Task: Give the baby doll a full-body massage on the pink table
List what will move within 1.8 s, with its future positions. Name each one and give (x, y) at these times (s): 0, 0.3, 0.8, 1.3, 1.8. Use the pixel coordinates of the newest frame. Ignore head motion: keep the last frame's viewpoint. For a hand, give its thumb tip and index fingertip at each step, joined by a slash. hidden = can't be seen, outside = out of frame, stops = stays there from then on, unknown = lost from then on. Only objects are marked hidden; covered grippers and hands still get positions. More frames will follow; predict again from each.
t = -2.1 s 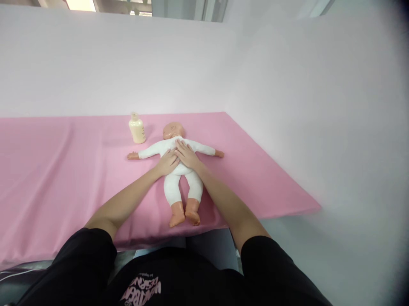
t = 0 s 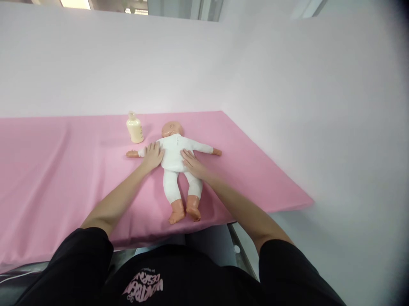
left hand: (164, 151)/(160, 144) (181, 163)/(180, 150) (178, 160)/(177, 148) (152, 147)/(150, 146) (154, 148)/(150, 148)

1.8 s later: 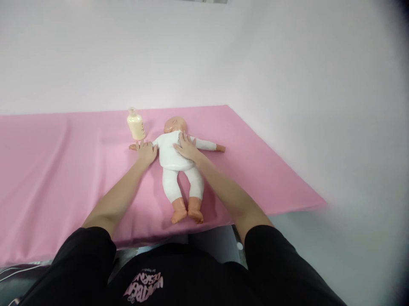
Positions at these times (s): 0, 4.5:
left hand: (155, 145)/(152, 146) (180, 150)/(180, 150)
right hand: (174, 144)/(180, 133) (186, 148)/(183, 149)

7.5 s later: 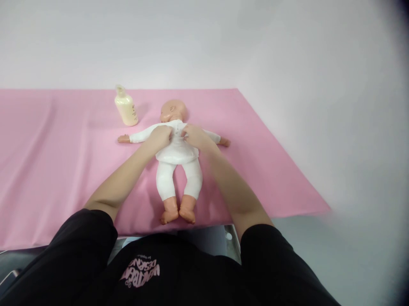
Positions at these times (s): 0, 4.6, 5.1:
left hand: (169, 137)/(170, 137) (176, 146)/(177, 145) (176, 139)/(176, 138)

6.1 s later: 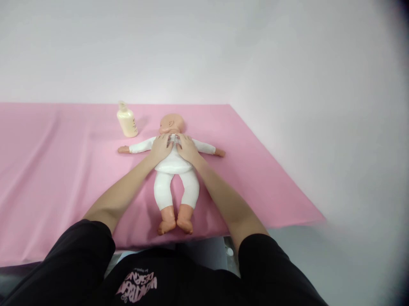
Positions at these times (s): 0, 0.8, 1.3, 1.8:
left hand: (171, 143)/(172, 137) (156, 141)/(157, 141) (158, 149)/(153, 155) (162, 149)/(156, 147)
right hand: (178, 144)/(174, 135) (183, 140)/(183, 137) (183, 142)/(183, 147) (184, 145)/(193, 143)

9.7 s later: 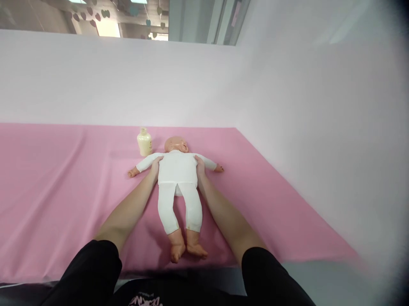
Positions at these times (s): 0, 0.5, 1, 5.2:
right hand: (193, 153)/(189, 154) (199, 158)/(194, 161) (191, 158)/(187, 159) unknown

